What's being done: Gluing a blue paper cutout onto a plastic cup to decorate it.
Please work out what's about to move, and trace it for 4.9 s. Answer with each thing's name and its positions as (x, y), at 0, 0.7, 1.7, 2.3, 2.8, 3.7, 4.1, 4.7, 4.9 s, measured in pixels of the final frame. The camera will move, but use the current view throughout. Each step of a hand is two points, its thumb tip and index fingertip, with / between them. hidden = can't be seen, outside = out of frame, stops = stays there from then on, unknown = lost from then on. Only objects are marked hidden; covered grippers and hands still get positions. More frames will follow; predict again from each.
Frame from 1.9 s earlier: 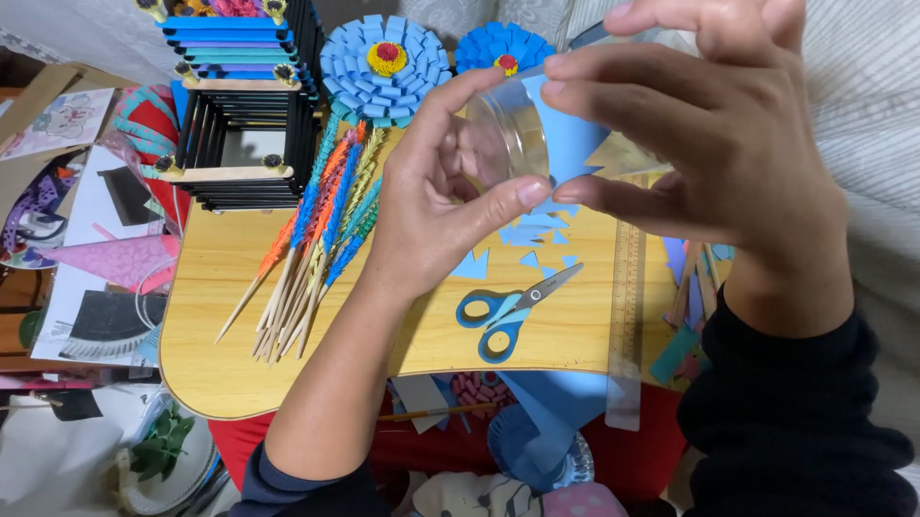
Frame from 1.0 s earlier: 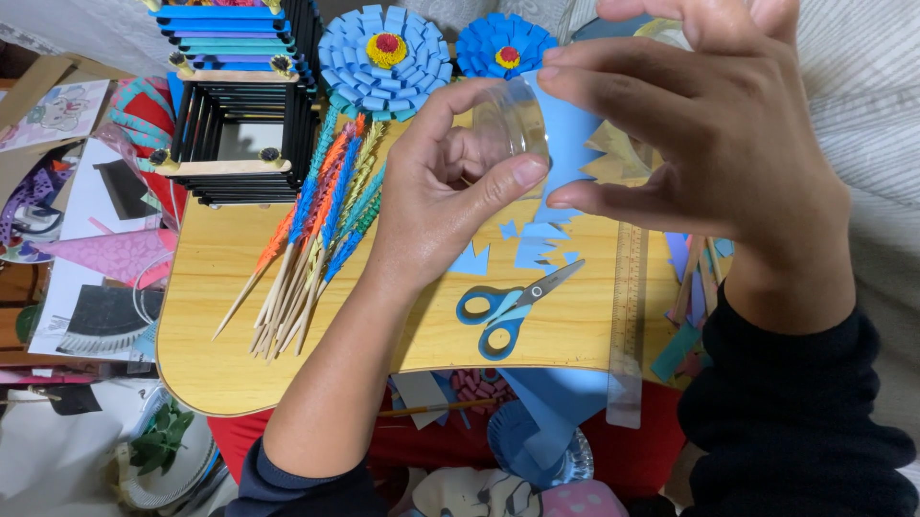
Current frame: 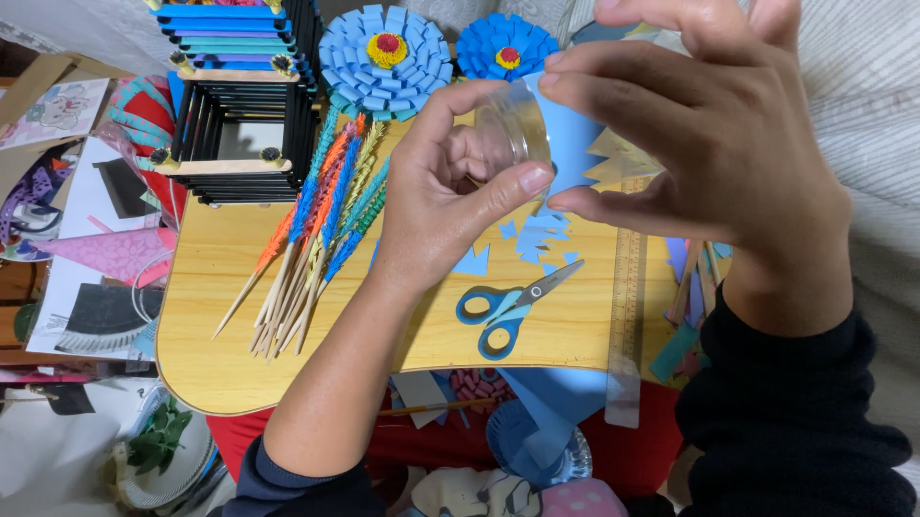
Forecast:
clear plastic cup with yellow fringed rim: (581, 121) (576, 119) (584, 123) (582, 123) (527, 48) (552, 47) (524, 55) (485, 64) (487, 65)
long blue zigzag paper strip: (574, 138) (567, 136) (567, 140) (568, 140) (501, 76) (521, 96) (501, 90) (491, 95) (493, 97)
left hand: (543, 179)/(510, 93) (539, 178)/(502, 97) (529, 159)/(511, 87) (532, 159)/(513, 92) (423, 97)/(458, 84) (511, 151)/(434, 53) (481, 127)/(446, 61) (435, 102)/(448, 84) (434, 103)/(449, 82)

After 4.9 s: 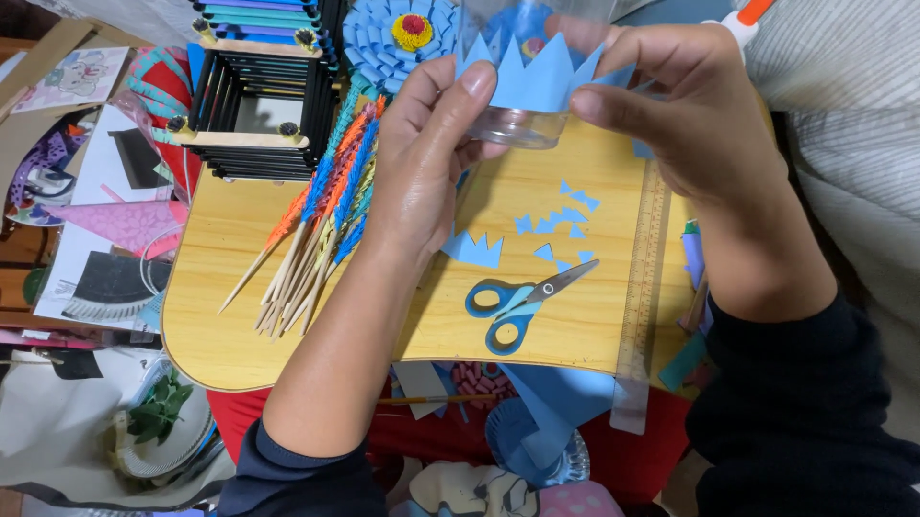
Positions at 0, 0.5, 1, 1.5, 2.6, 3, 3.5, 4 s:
clear plastic cup with yellow fringed rim: (532, 50) (537, 53) (541, 56) (546, 52) (526, 58) (511, 53) (487, 47) (469, 46)
long blue zigzag paper strip: (535, 83) (540, 90) (542, 93) (543, 101) (529, 104) (554, 83) (532, 70) (517, 61)
left hand: (477, 84)/(488, 67) (479, 87)/(490, 71) (484, 91)/(488, 65) (516, 106)/(478, 51) (530, 123)/(463, 58) (491, 106)/(446, 49) (467, 98)/(442, 38) (471, 100)/(459, 30)
right hand: (584, 116)/(601, 115) (584, 117)/(614, 121) (583, 120)/(629, 127) (581, 118)/(615, 118) (582, 118)/(597, 112) outside (725, 95)/outside (584, 180)/outside

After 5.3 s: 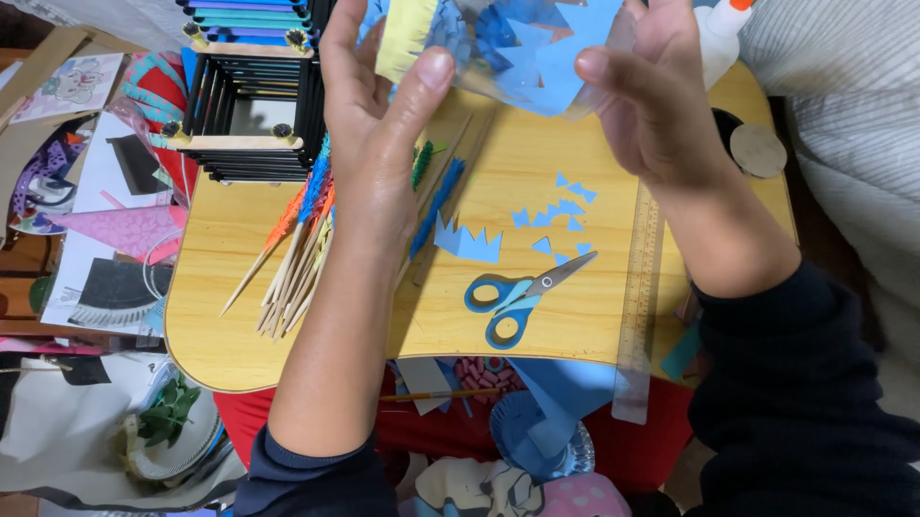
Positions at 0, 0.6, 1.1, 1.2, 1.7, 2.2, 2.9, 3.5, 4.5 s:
clear plastic cup with yellow fringed rim: (503, 46) (494, 68) (493, 68) (486, 67) (481, 62) (494, 56) (475, 68) (468, 82) (448, 120)
long blue zigzag paper strip: (553, 60) (552, 73) (550, 75) (545, 72) (540, 70) (552, 61) (523, 85) (515, 96) (487, 124)
left hand: (435, 73)/outside (490, 132)/(475, 87) (489, 139)/(479, 100) (483, 134)/(475, 96) (478, 131)/(469, 93) (484, 138)/(458, 58) (497, 93)/(479, 40) (508, 102)/(487, 94) (485, 85)/(463, 81)
right hand: (584, 69)/outside (578, 83)/outside (578, 76)/outside (575, 82)/outside (576, 78)/outside (576, 94)/outside (525, 124)/(617, 14) (517, 146)/(577, 10) (518, 188)/(540, 18)

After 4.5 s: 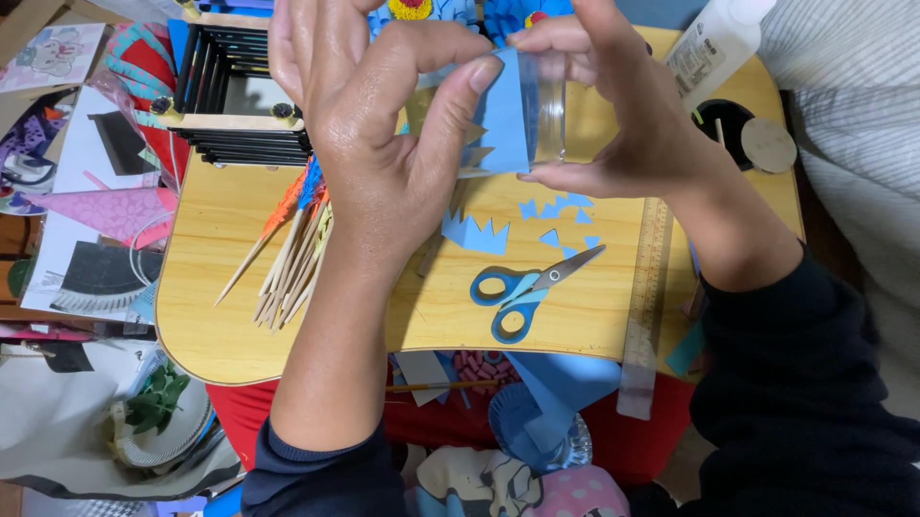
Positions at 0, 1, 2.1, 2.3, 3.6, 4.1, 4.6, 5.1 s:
clear plastic cup with yellow fringed rim: (463, 106) (462, 115) (464, 106) (464, 103) (510, 35) (516, 31) (461, 16) (489, 29)
long blue zigzag paper strip: (503, 112) (505, 115) (511, 118) (511, 114) (567, 55) (564, 58) (506, 27) (523, 44)
left hand: (508, 70)/(485, 64) (498, 61)/(489, 64) (510, 70)/(505, 78) (510, 73)/(501, 82) (532, 81)/outside (518, 103)/(450, 25) (464, 69)/outside (477, 92)/outside
right hand: (528, 181)/outside (527, 183)/(554, 1) (519, 143)/(607, 48) (522, 139)/(618, 48) (570, 90)/(656, 137) (557, 71)/(576, 142) (680, 109)/outside outside

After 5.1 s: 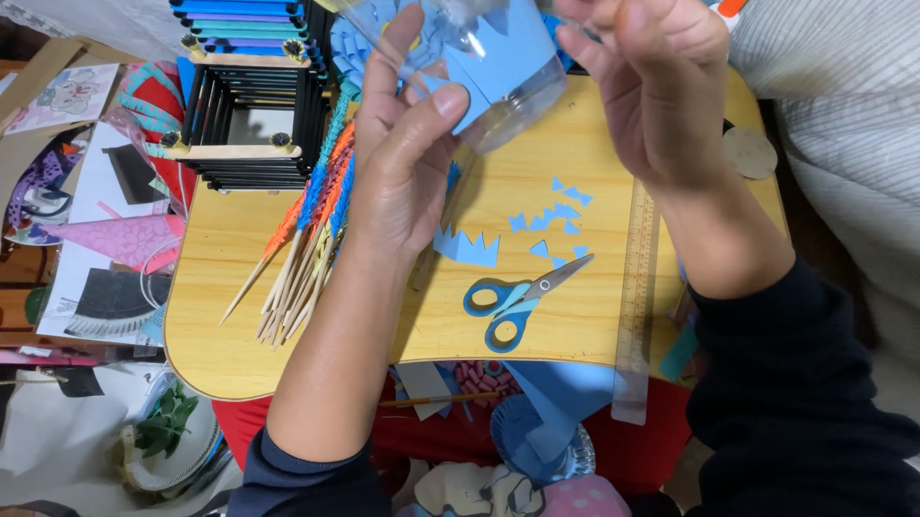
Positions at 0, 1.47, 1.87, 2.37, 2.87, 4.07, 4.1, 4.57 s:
clear plastic cup with yellow fringed rim: (463, 50) (535, 52) (520, 49) (550, 63) (552, 62) (552, 82) stops
long blue zigzag paper strip: (496, 63) (523, 78) (517, 74) (550, 91) (547, 97) stops
left hand: (453, 108)/(419, 13) (504, 127)/(462, 54) (524, 131)/(426, 31) (533, 138)/(431, 29) (520, 138)/(410, 15) (509, 135)/(467, 58) stops
right hand: (630, 17)/outside (632, 37)/outside unknown

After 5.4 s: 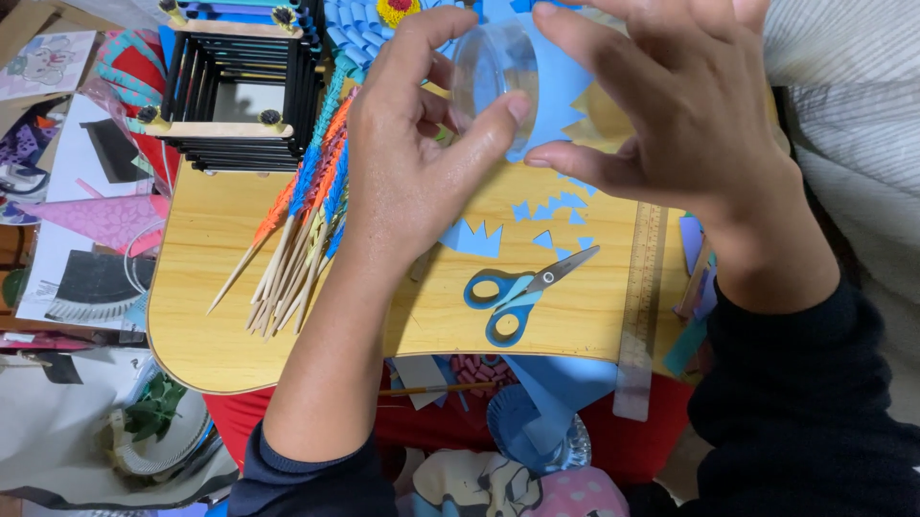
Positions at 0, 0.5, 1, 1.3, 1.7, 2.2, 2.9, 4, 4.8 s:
clear plastic cup with yellow fringed rim: (558, 80) (562, 67) (544, 70) (562, 91) (548, 93) (549, 89) (521, 95) (543, 68) (625, 26)
long blue zigzag paper strip: (558, 86) (567, 70) (535, 70) (565, 105) (548, 99) (553, 54) (521, 95) (526, 70) (524, 26)
left hand: (512, 112)/(479, 28) (519, 128)/(478, 16) (485, 74)/(445, 28) (516, 106)/(476, 20) (501, 87)/(455, 5) (470, 3)/outside (466, 57)/outside (421, 44)/(418, 33) (438, 64)/(434, 56)
right hand: (516, 157)/(545, 18) (534, 181)/(623, 11) (528, 131)/outside (573, 165)/(582, 32) (560, 160)/(560, 21) (589, 133)/outside (524, 158)/outside (547, 134)/outside (589, 10)/outside

